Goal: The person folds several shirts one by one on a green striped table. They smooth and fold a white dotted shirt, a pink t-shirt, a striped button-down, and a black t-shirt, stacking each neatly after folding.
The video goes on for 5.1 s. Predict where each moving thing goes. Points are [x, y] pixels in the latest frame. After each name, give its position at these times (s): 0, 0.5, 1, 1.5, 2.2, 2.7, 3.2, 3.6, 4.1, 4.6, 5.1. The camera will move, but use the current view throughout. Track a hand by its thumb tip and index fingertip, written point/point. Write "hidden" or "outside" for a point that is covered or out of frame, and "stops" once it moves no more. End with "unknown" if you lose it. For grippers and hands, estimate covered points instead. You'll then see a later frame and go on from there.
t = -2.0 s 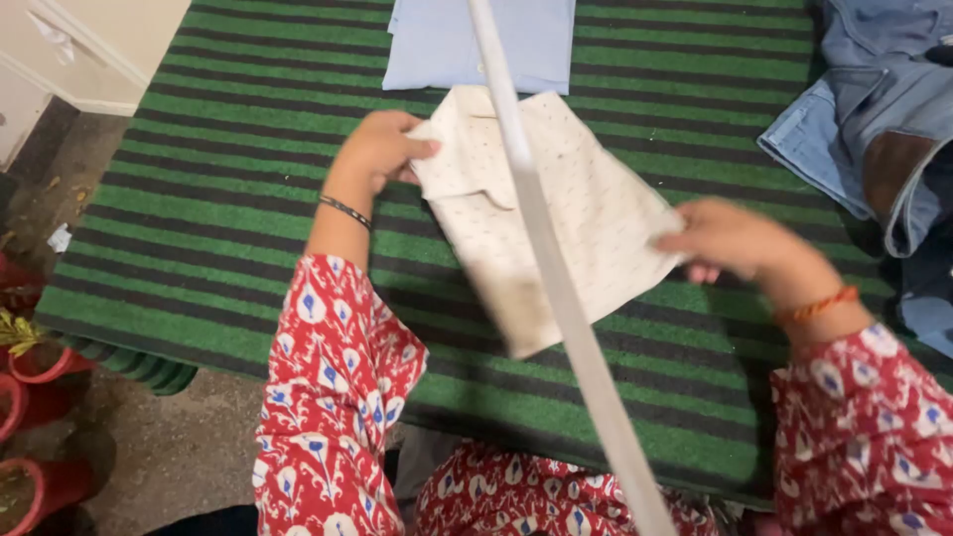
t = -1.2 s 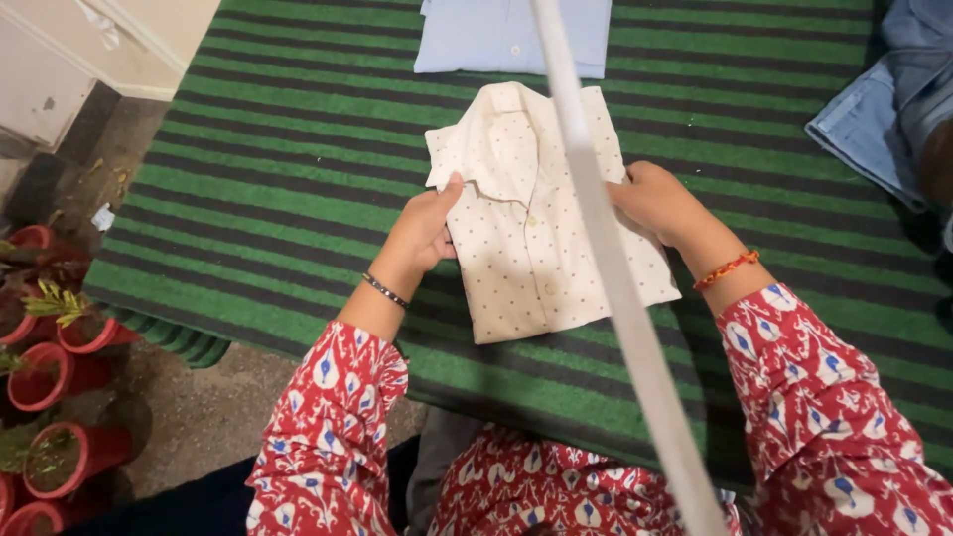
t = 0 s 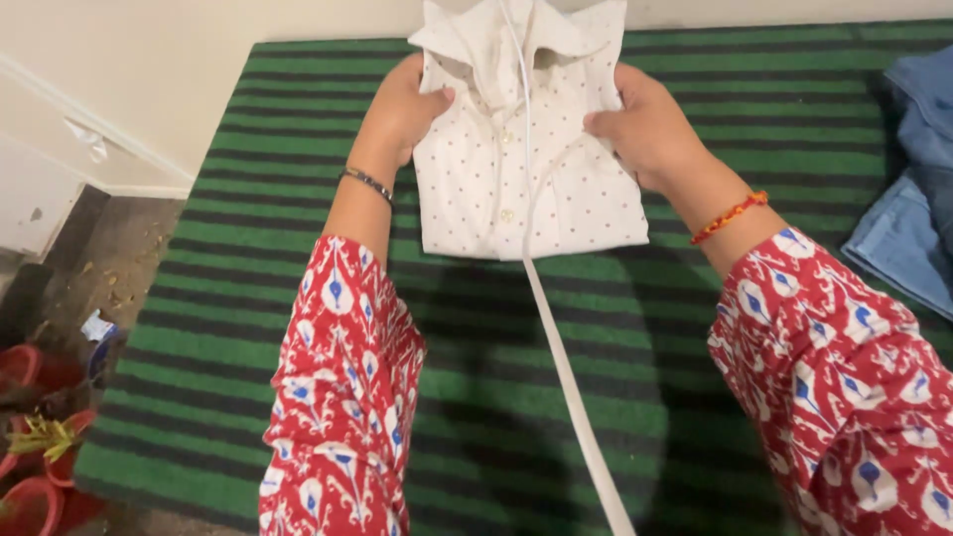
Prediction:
white dotted shirt: [524, 131] [522, 95] [531, 92] stops
pink t-shirt: hidden hidden hidden hidden hidden hidden hidden outside outside outside [932, 255]
left hand: [455, 92]/[453, 64] [462, 82]/[437, 72] [464, 96]/[450, 90] [491, 177]/[462, 151] [649, 275]/[629, 238] [733, 306]/[740, 272] [727, 309]/[733, 277] [731, 310]/[736, 277] [737, 310]/[737, 272] [743, 291]/[742, 247] [830, 300]/[831, 272]
right hand: [584, 121]/[571, 83] [575, 91]/[583, 75] [581, 105]/[596, 68] [588, 180]/[611, 143] [658, 298]/[666, 257] [793, 321]/[820, 289] outside [941, 292]/outside outside [884, 307]/[887, 295] [874, 308]/[914, 278]

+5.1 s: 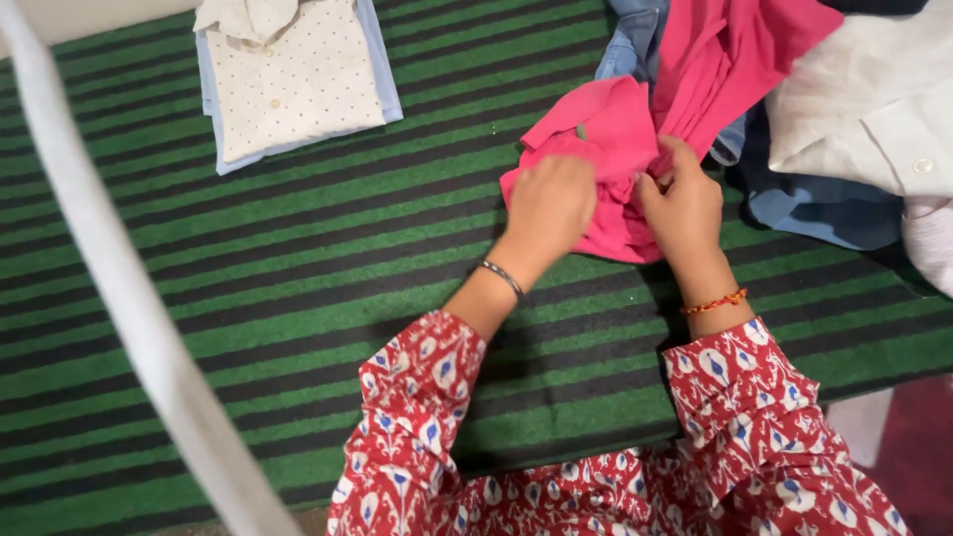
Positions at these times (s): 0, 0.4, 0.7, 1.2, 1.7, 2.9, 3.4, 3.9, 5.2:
pink t-shirt: [655, 119] [578, 160] [570, 172] [575, 170] [550, 187] [491, 223] [486, 265] [411, 41] [486, 208]
left hand: [594, 182]/[587, 158] [303, 171]/[275, 152] [423, 194]/[391, 148] [513, 200]/[496, 190] [446, 245]/[445, 231] [381, 251]/[340, 174] [326, 261]/[331, 247] unknown
right hand: [639, 179]/[660, 143] [626, 204]/[632, 158] [612, 210]/[601, 178] [574, 228]/[576, 200] [519, 284]/[519, 265] [640, 206]/[614, 160] [682, 206]/[637, 206] [695, 142]/[668, 122] [663, 244]/[669, 231]

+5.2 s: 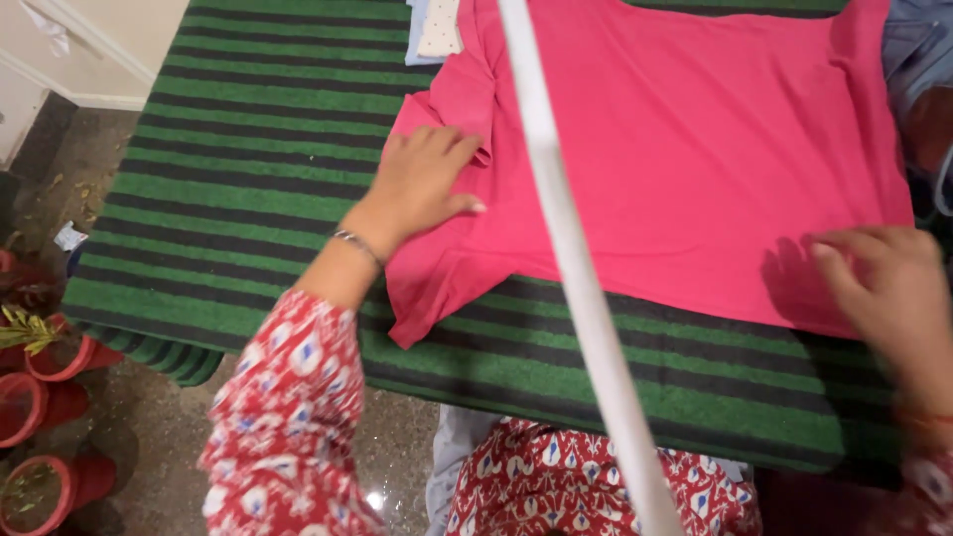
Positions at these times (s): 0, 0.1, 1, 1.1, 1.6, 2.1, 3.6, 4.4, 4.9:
pink t-shirt: [655, 164] [655, 161] [650, 145] [645, 146] [631, 143] [636, 150] [644, 122] [645, 114] [634, 111]
left hand: [478, 207]/[474, 147] [487, 187]/[486, 138] [410, 175]/[401, 176] [390, 170]/[391, 169] [382, 211]/[383, 221] [384, 226]/[393, 232] [463, 116]/[450, 113] [431, 134]/[411, 130] [413, 138]/[392, 143]
right hand: [824, 265]/[836, 253] [784, 254]/[807, 239] [762, 240]/[796, 210] [760, 240]/[796, 208] [858, 275]/[910, 283] [891, 285]/[905, 299] [804, 233]/[806, 225] [798, 233]/[801, 228] [791, 226]/[796, 221]

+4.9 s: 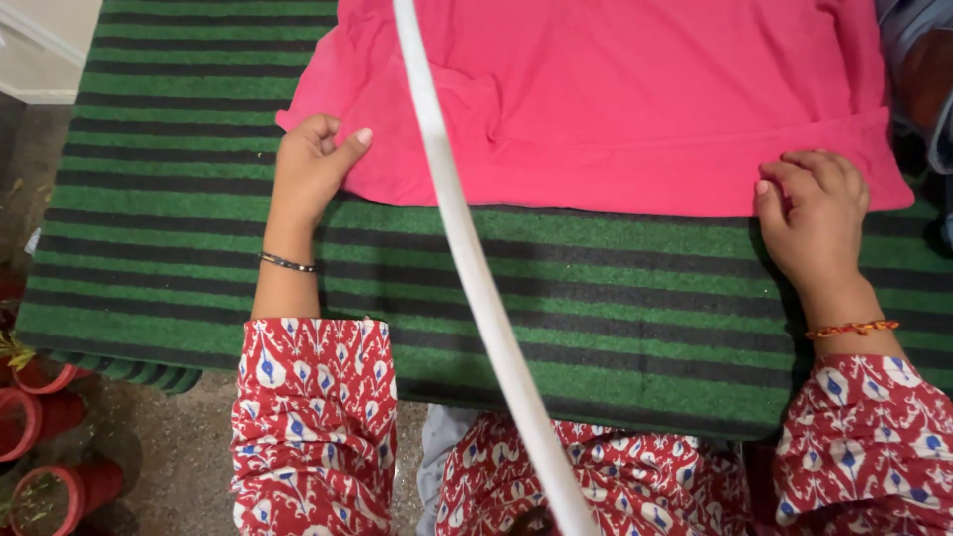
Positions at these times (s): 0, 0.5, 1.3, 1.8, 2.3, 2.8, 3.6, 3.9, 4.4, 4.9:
pink t-shirt: [596, 86] [603, 88] [588, 82] [599, 85] [607, 160] [603, 171] [599, 175] [610, 183] [614, 181] [606, 165]
left hand: [368, 138]/[347, 144] [350, 153]/[326, 165] [304, 151]/[292, 184] [367, 134]/[326, 120] [338, 225]/[297, 195] [426, 205]/[408, 202] [360, 37]/[338, 36] [370, 67]/[358, 87] [359, 31]/[356, 25] [351, 41]/[344, 31]
right hand: [768, 191]/[773, 186] [766, 190]/[768, 182] [882, 160]/[888, 174] [874, 140]/[905, 155] [886, 219]/[892, 241] [737, 219]/[771, 224] [881, 48]/[893, 18] [907, 47]/[911, 5] [882, 56]/[899, 57] [926, 58]/[926, 50]

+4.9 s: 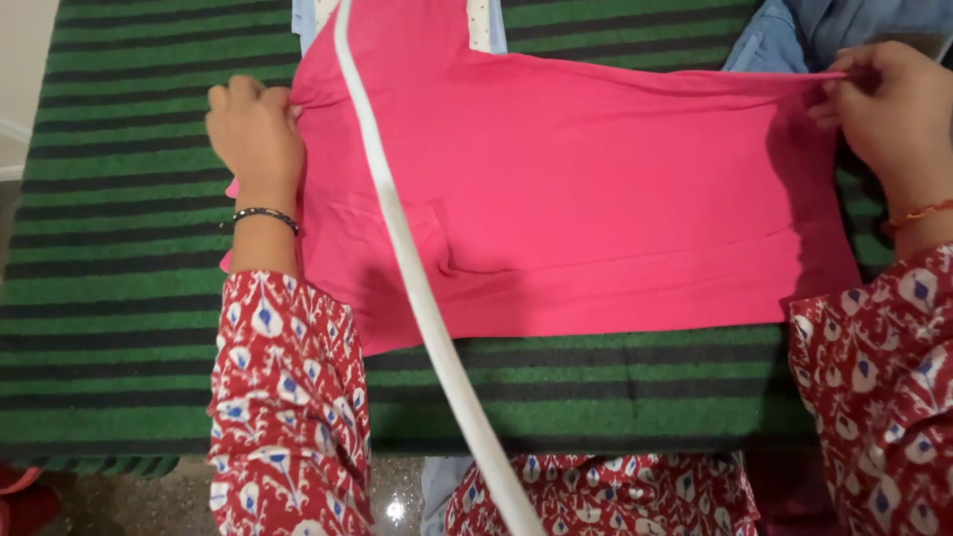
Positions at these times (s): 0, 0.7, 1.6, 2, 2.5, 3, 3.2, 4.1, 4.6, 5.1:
pink t-shirt: [558, 201] [542, 233] [547, 244] [548, 247] [554, 240] [553, 243] [547, 244] [539, 244] [524, 243] [532, 238]
left hand: [295, 103]/[286, 94] [260, 211]/[270, 207] [411, 149]/[404, 119] [380, 169]/[379, 157] [405, 313]/[394, 301] [389, 292]/[377, 286] [377, 279]/[370, 271] [340, 152]/[331, 157] [517, 243]/[508, 233] [552, 218]/[530, 213]
right hand: [837, 80]/[836, 73] [821, 193]/[811, 193] [676, 211]/[690, 194] [677, 214]/[686, 193] [691, 215]/[696, 197] [678, 227]/[685, 207] [665, 228]/[675, 221] [655, 231]/[672, 198] [674, 210]/[674, 188] [686, 201]/[695, 175]

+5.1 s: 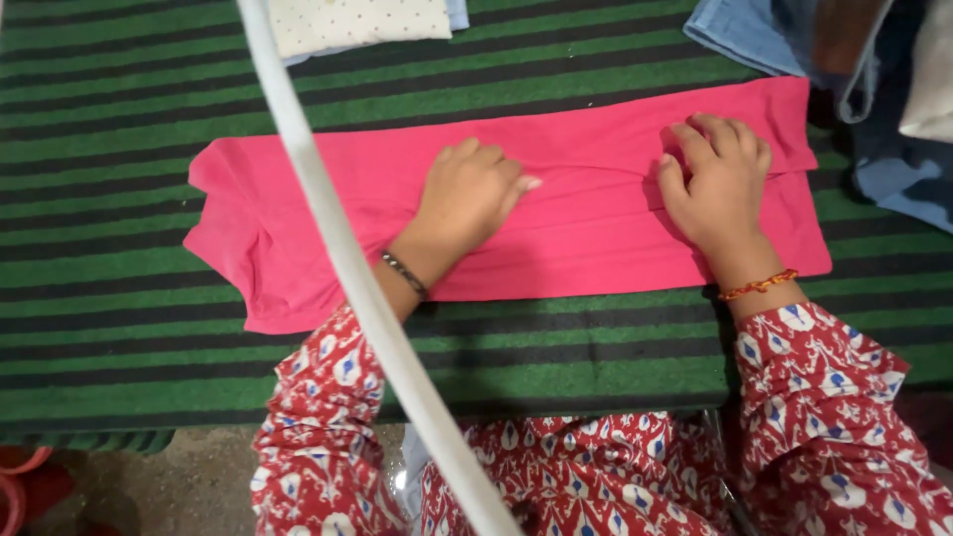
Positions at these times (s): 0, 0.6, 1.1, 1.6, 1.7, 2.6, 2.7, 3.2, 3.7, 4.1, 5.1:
pink t-shirt: [514, 208] [500, 216] [504, 207] [460, 208] [458, 209] [443, 205] [430, 206] [379, 230] [369, 228] [530, 171] [573, 142]
left hand: [532, 186]/[510, 183] [609, 197]/[582, 131] [651, 212]/[629, 150] [615, 142]/[622, 159] [620, 154]/[612, 148] [493, 175]/[485, 115] [412, 175]/[406, 122] [265, 245]/[267, 197] [266, 231]/[260, 192] [409, 189]/[393, 147] [470, 196]/[422, 126]
right hand: [665, 164]/[674, 138] [754, 157]/[800, 156] [757, 139]/[798, 137] [609, 203]/[629, 186] [597, 231]/[619, 206] [612, 189]/[615, 172] [591, 190]/[595, 174] [494, 207]/[516, 179] [468, 171]/[483, 153] [637, 90]/[643, 65] [739, 210]/[741, 179]

